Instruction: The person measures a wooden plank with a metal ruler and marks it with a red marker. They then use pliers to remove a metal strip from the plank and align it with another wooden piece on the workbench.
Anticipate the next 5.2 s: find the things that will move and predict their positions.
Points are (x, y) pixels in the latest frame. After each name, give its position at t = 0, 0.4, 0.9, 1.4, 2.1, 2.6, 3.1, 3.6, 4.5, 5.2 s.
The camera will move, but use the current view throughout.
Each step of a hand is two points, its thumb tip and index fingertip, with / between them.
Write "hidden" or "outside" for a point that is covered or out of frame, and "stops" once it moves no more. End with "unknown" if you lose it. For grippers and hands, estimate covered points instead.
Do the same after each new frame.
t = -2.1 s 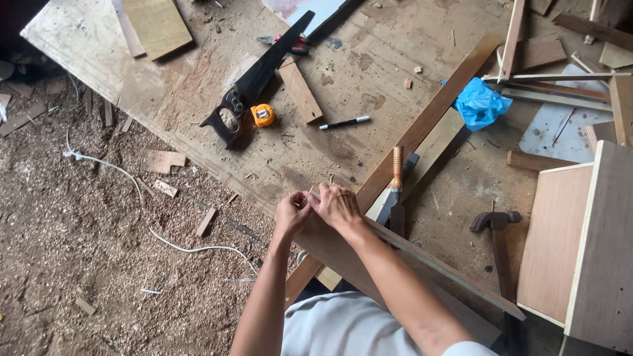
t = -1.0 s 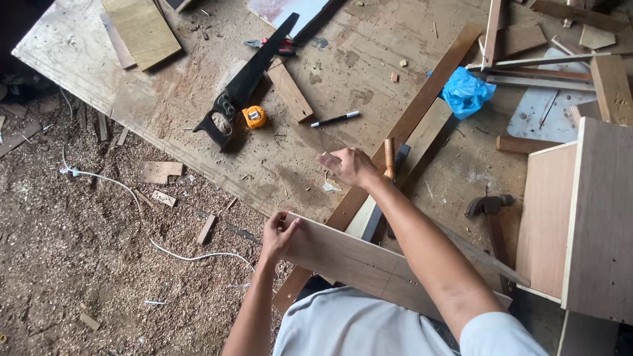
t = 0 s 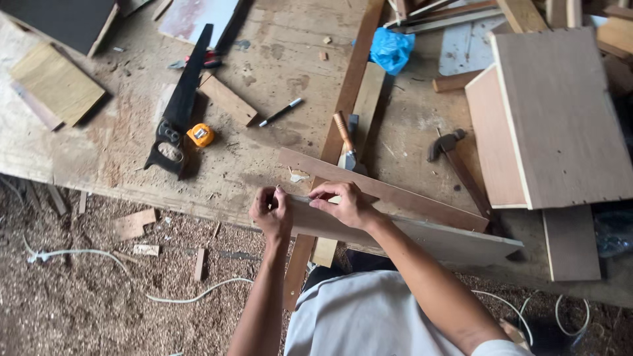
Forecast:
wide plywood plank: (396, 231) (412, 243) (461, 258) (476, 257) (483, 254) (483, 254) (485, 257) (487, 259) (492, 264) (492, 263)
left hand: (277, 190)/(280, 195) (294, 197)/(298, 202) (344, 208)/(346, 214) (338, 208)/(339, 209) (402, 217)/(394, 210) (487, 259)/(486, 252) (488, 262)/(486, 254) (490, 263)/(487, 255) (498, 266)/(500, 260) (477, 262)/(479, 249)
right hand: (313, 206)/(311, 196) (335, 207)/(338, 205) (435, 258)/(435, 240) (519, 267)/(526, 252) (503, 259)/(507, 253) (498, 261)/(501, 256) (496, 263)/(502, 260) (497, 267)/(504, 255) (509, 273)/(514, 266) (515, 267)/(519, 265)

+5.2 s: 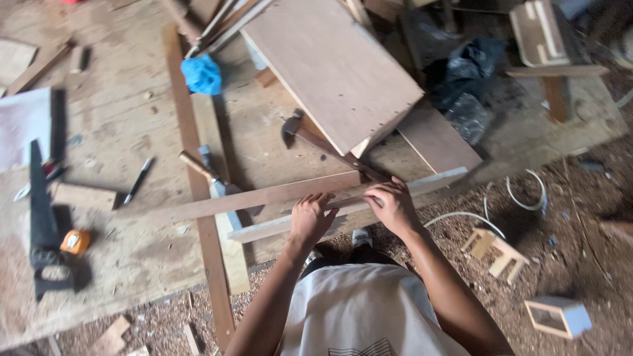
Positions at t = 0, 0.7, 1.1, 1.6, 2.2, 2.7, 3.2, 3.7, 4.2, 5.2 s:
wide plywood plank: (348, 206) (282, 230) (214, 254) (146, 237) (85, 202) (86, 206) (85, 207) (86, 206) (99, 202) (194, 202)
red-handled pliers: (42, 178) (42, 178) (42, 178) (42, 178) (42, 178) (35, 171) (55, 173) (76, 171) (91, 165) (161, 152)
left hand: (337, 211)/(333, 199) (255, 239)/(251, 234) (179, 274)/(174, 272) (108, 262)/(105, 259) (39, 227)/(32, 225) (36, 226)/(29, 228) (36, 226)/(29, 227) (43, 227)/(33, 227) (64, 227)/(54, 227) (138, 219)/(131, 215)
right hand: (367, 199)/(369, 195) (300, 213)/(303, 213) (208, 231)/(214, 227) (113, 216)/(118, 211) (50, 167)/(56, 161) (56, 174)/(51, 164) (69, 177)/(76, 169) (90, 180)/(93, 172) (103, 175)/(109, 162) (161, 131)/(164, 141)

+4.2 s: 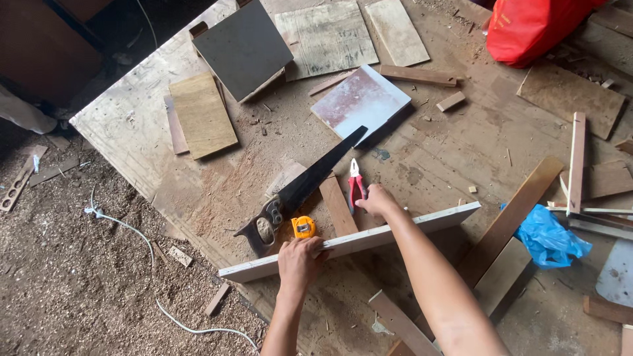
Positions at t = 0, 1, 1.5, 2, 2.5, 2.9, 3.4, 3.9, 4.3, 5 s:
wide plywood plank: (351, 242) outside outside outside outside outside stops
red-handled pliers: (356, 183) outside outside outside outside outside outside outside outside outside
left hand: (327, 251)/(321, 241) outside/(402, 346) outside outside outside outside outside outside outside outside
right hand: (357, 203)/(369, 196) outside outside outside outside outside outside outside outside outside

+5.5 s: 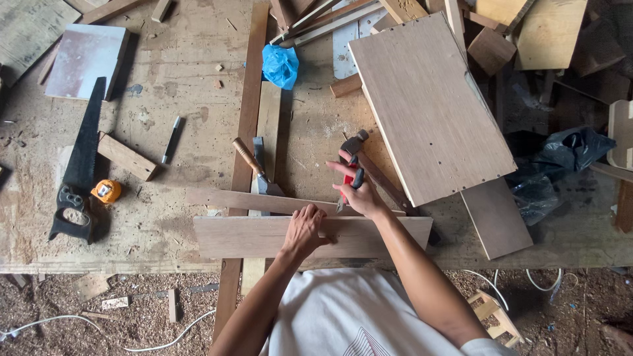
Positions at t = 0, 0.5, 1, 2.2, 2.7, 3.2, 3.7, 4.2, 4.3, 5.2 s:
wide plywood plank: (313, 237) (321, 239) (367, 242) (382, 234) (383, 237) (382, 240) (381, 241) stops
red-handled pliers: (349, 186) (363, 196) (409, 215) (413, 232) (410, 233) (410, 232) (396, 231) (392, 238) (393, 236) (372, 231)
left hand: (334, 245)/(324, 215) (342, 246)/(334, 228) (385, 250)/(380, 243) (357, 237)/(344, 226) (358, 239)/(346, 232) (361, 242)/(347, 233) (359, 244)/(353, 231) stops
right hand: (343, 187)/(330, 169) (356, 203)/(345, 200) (400, 223)/(384, 218) (401, 242)/(411, 229) (393, 244)/(410, 237) (403, 243)/(390, 213) (389, 233)/(380, 210) (397, 246)/(378, 228) (397, 246)/(381, 226) (373, 229)/(369, 232)

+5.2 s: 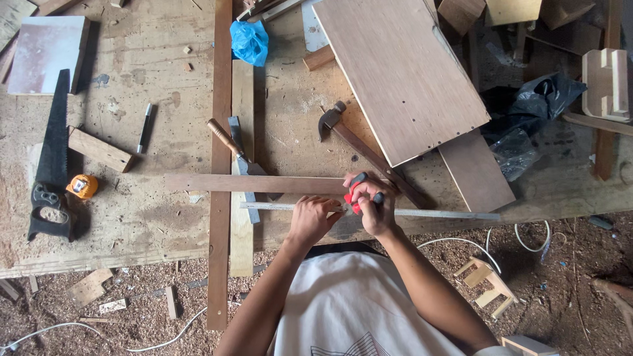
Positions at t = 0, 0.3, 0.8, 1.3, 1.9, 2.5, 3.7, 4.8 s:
red-handled pliers: (358, 198) (358, 194) (360, 199) (359, 196) (360, 197) (360, 204) (366, 212) (357, 221)
right hand: (358, 196)/(355, 199) (362, 194)/(355, 197) (361, 204)/(350, 198) (362, 198)/(361, 200) (353, 189)/(348, 187) (350, 195)/(346, 196) (360, 195)/(355, 196) (346, 207)/(344, 205)

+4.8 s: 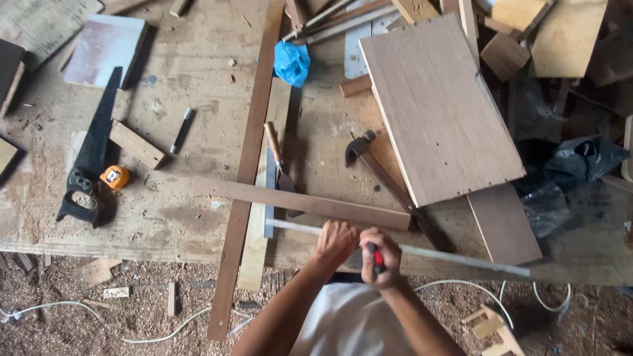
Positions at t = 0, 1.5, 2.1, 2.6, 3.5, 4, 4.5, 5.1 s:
red-handled pliers: (377, 257) (374, 263) (388, 235) (381, 240) (369, 254) (384, 247) (388, 242) (389, 241)
right hand: (366, 241)/(365, 238) (364, 250)/(363, 249) (393, 219)/(384, 222) (374, 226)/(369, 227) (362, 239)/(362, 241) (376, 229)/(371, 235) (378, 234)/(377, 235) (382, 222)/(378, 225)

